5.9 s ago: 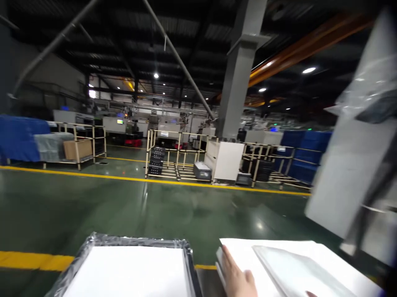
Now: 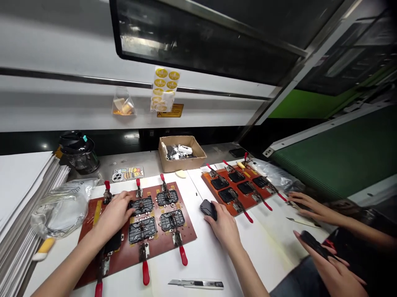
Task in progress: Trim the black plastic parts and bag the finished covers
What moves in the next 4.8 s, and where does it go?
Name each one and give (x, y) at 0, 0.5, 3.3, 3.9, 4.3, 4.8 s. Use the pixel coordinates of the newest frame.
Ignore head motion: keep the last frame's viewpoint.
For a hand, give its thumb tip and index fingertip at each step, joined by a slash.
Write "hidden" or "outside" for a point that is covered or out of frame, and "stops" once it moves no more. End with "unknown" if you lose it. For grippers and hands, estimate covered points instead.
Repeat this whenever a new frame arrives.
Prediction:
black plastic cover: (208, 210) (113, 259) (108, 216) stops
left hand: (136, 206)/(137, 202) (108, 244)/(108, 235) unknown
right hand: (211, 216)/(214, 203) (121, 253)/(121, 245) (183, 247)/(188, 270) (183, 244)/(182, 274) (181, 252)/(183, 277) (181, 249)/(186, 273)

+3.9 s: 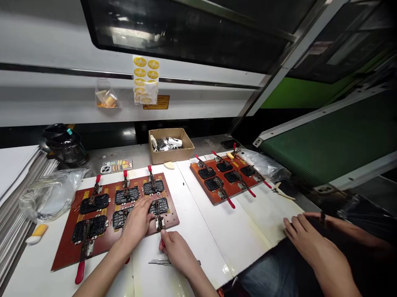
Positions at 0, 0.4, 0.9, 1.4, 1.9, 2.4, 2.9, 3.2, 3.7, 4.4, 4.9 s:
black plastic cover: (159, 207) (159, 207) (159, 207) (160, 206) (124, 251) (118, 296) outside outside outside outside outside
silver utility knife: (169, 262) (169, 262) (169, 262) (169, 262) (169, 262) (169, 262) (166, 259) (145, 295) outside outside outside
left hand: (149, 212)/(155, 200) (148, 214)/(154, 205) (148, 213)/(154, 204) (151, 215)/(157, 199) (117, 235)/(119, 220) unknown
right hand: (162, 226)/(161, 252) (160, 233)/(161, 255) (161, 231)/(164, 251) (179, 227)/(185, 237) (120, 247)/(127, 221) (160, 148)/(164, 159) (171, 264)/(171, 260) outside outside outside outside

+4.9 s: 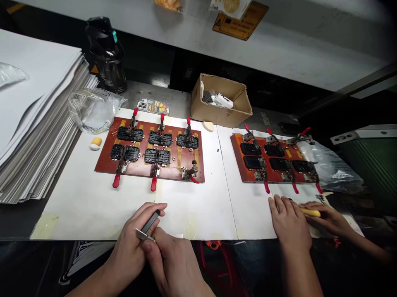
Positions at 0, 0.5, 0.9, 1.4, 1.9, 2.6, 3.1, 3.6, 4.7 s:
black plastic cover: (149, 224) (149, 228) (149, 228) (149, 227) (140, 214) (150, 219) (151, 220) (151, 219) (87, 200)
silver utility knife: (147, 236) (150, 237) (150, 236) (186, 210) (168, 216) (144, 230) (145, 230) (149, 227) (177, 203)
left hand: (156, 218)/(166, 205) (155, 225)/(167, 211) (154, 225)/(166, 211) (157, 220)/(167, 211) (145, 206)/(148, 199) (155, 214)/(165, 204) (156, 216)/(167, 205) (154, 216)/(164, 206) (83, 194)/(80, 180)
right hand: (149, 239)/(148, 248) (151, 238)/(151, 250) (147, 243)/(148, 244) (177, 211)/(176, 218) (153, 218)/(155, 213) (145, 236)/(137, 248) (184, 225)/(180, 231) (250, 204)/(234, 203) (172, 201)/(170, 195)

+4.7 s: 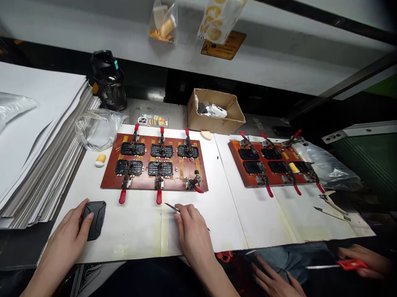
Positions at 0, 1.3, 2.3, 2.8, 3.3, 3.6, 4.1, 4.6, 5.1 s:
black plastic cover: (161, 168) (123, 168) (135, 277) (126, 261) (141, 241) (143, 242) (143, 242) (137, 244) (145, 255)
silver utility knife: (184, 215) (214, 244) (214, 244) (190, 223) (174, 251) (142, 264) (141, 259) (178, 230) (158, 248)
left hand: (90, 214)/(86, 199) (128, 165)/(122, 146) (141, 256)/(152, 240) (138, 255)/(146, 242) (151, 235)/(158, 222) (151, 235)/(160, 221) (151, 236)/(158, 226) (149, 234)/(154, 224) (159, 252)/(164, 252)
right hand: (178, 214)/(175, 207) (167, 205)/(164, 205) (203, 172)/(204, 192) (192, 220)/(190, 220) (175, 247)/(170, 263) (141, 267)/(148, 282) (141, 262)/(144, 275) (170, 229)/(169, 236) (155, 241)/(156, 245)

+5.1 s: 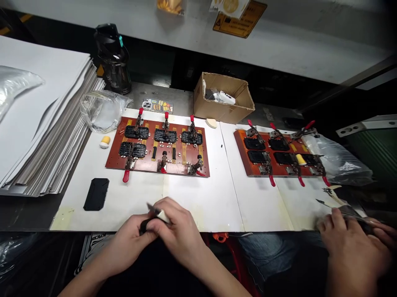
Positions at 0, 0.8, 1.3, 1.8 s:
black plastic cover: (148, 224) (150, 211) stops
silver utility knife: (161, 214) (146, 224) (147, 221) (180, 204)
left hand: (160, 223)/(165, 224) (155, 209)/(161, 196) stops
right hand: (157, 212)/(158, 216) (147, 227)/(146, 240) (148, 226)/(151, 243) (178, 198)/(174, 215)

